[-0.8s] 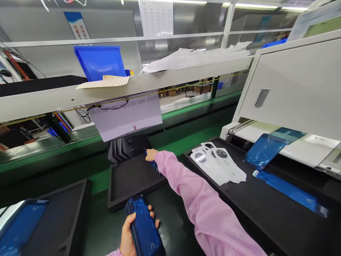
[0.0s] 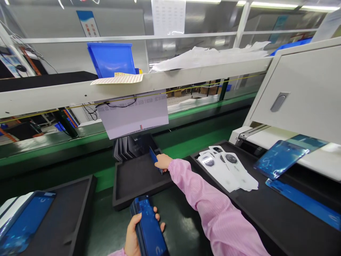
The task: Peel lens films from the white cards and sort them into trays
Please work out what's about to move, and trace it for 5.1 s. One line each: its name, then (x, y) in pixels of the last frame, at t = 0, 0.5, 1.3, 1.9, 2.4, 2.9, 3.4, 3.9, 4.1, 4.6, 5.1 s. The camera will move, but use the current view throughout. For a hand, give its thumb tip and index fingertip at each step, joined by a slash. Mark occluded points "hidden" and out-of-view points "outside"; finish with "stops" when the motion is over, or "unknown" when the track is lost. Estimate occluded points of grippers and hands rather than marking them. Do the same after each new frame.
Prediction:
stack of white phone back cards: (149, 228) (147, 227) (147, 227) (147, 225) (146, 222) (146, 219) (145, 244) (135, 250) (131, 253) outside outside
white card with blue-filmed back: (155, 159) (152, 163) (152, 144) (151, 143) hidden hidden hidden hidden hidden hidden hidden
right hand: (154, 165)/(156, 165) (148, 154)/(149, 151) (150, 144)/(151, 143) (146, 143)/(147, 145) unknown

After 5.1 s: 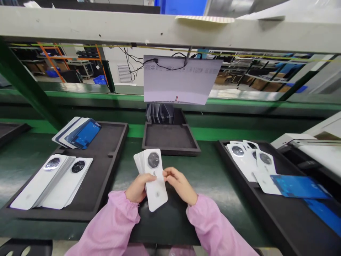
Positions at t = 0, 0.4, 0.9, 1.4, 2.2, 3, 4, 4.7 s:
stack of white phone back cards: (153, 179) (162, 188) (172, 184) (171, 182) (172, 179) (172, 179) (183, 184) (182, 186)
left hand: (157, 179)/(167, 176) (164, 182)/(175, 194) (177, 198)/(185, 190) (175, 197)/(181, 191) (157, 171)/(179, 176) (169, 180)/(180, 182) (180, 194)/(181, 184) (180, 199)/(184, 197)
right hand: (165, 178)/(163, 176) (167, 177)/(163, 170) (177, 173)/(173, 168) (177, 174)/(173, 170) (180, 170)/(176, 166) (176, 166)/(171, 163) (192, 189)/(176, 167) (198, 174)/(184, 158)

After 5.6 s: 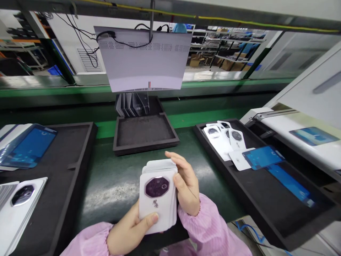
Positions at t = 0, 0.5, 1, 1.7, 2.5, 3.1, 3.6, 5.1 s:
stack of white phone back cards: (158, 197) (157, 190) (156, 192) (160, 206) (159, 204) (157, 203) (157, 207) (152, 211)
left hand: (156, 213)/(157, 197) (153, 204)/(155, 184) (153, 206)/(156, 189) (157, 217)/(160, 189) (156, 217)/(159, 189) (154, 216)/(156, 190) (155, 219)/(156, 193) (151, 226)/(152, 203)
right hand: (177, 175)/(173, 158) (178, 180)/(175, 174) (185, 193)/(179, 186) (176, 210)/(150, 200) (167, 208)/(175, 203) (173, 206)/(184, 202) (170, 195)/(171, 180) (175, 171)/(172, 165)

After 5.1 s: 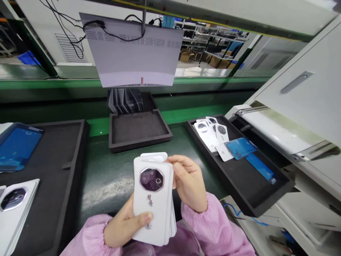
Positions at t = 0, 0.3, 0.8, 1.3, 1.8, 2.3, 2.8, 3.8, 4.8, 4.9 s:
stack of white phone back cards: (153, 199) (155, 199) (155, 198) (156, 200) (155, 201) (147, 194) (145, 198) (147, 197) (158, 186) (158, 186)
white phone back card: hidden hidden hidden hidden hidden (176, 166) (149, 128) (146, 131) stops
left hand: (152, 212)/(151, 194) (152, 211)/(152, 197) (152, 212)/(151, 193) (153, 214)/(151, 195) (152, 214)/(151, 193) (147, 211)/(146, 190) (142, 215)/(143, 194) (144, 211)/(148, 197) (156, 199)/(160, 191) (157, 199)/(160, 191)
right hand: (172, 163)/(169, 158) (175, 162)/(171, 165) (177, 164)/(172, 168) (180, 168)/(175, 173) (178, 169)/(172, 173) (198, 140)/(195, 139) (160, 123)/(163, 123) (157, 172)/(140, 150) (172, 174)/(159, 156) (172, 174)/(161, 156)

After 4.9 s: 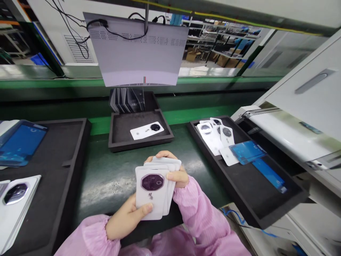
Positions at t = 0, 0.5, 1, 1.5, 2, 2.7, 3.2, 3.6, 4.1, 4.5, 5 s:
stack of white phone back cards: (155, 189) (159, 190) (155, 182) (154, 178) (152, 179) (151, 178) (138, 184) (125, 190) stops
small bunch of white phone back cards: hidden hidden hidden (178, 191) (178, 191) (185, 189) (163, 177) (145, 175) hidden hidden hidden
left hand: (153, 203)/(157, 194) (152, 205)/(158, 194) (147, 199)/(152, 187) (152, 188)/(152, 178) (151, 189)/(152, 185) (152, 190)/(152, 184) (140, 201)/(145, 190) (127, 209)/(136, 196) (129, 207)/(136, 193) (131, 206)/(137, 197) (131, 209)/(138, 193)
right hand: (168, 178)/(158, 158) (174, 184)/(171, 157) (164, 181)/(154, 170) (156, 159)/(159, 158) (168, 163)/(171, 162) (192, 193)/(194, 170) (157, 179)/(157, 142) (143, 159)/(140, 143) (131, 166)/(131, 153) (133, 168)/(135, 160) (134, 168)/(130, 156)

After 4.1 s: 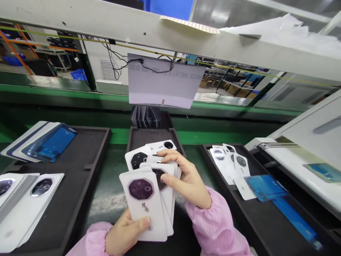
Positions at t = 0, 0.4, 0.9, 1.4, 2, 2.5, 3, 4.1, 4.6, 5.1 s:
stack of white phone back cards: (149, 196) (148, 196) (149, 198) (149, 199) (149, 198) (150, 198) (153, 200) (153, 197) (150, 192) (158, 194)
left hand: (149, 218)/(154, 205) (148, 219)/(154, 211) (149, 221)/(155, 206) (150, 221)/(158, 209) (150, 219)/(154, 206) (150, 222)/(156, 211) (150, 221)/(155, 210) (152, 221)/(154, 211) (149, 209)/(150, 194) (156, 207)/(157, 187)
right hand: (162, 176)/(162, 165) (164, 179)/(166, 172) (164, 179)/(162, 167) (163, 176)/(162, 166) (162, 175)/(163, 164) (164, 185)/(167, 170) (179, 166)/(171, 167) (177, 163)/(175, 167) (166, 163)/(163, 152) (169, 180)/(163, 168)

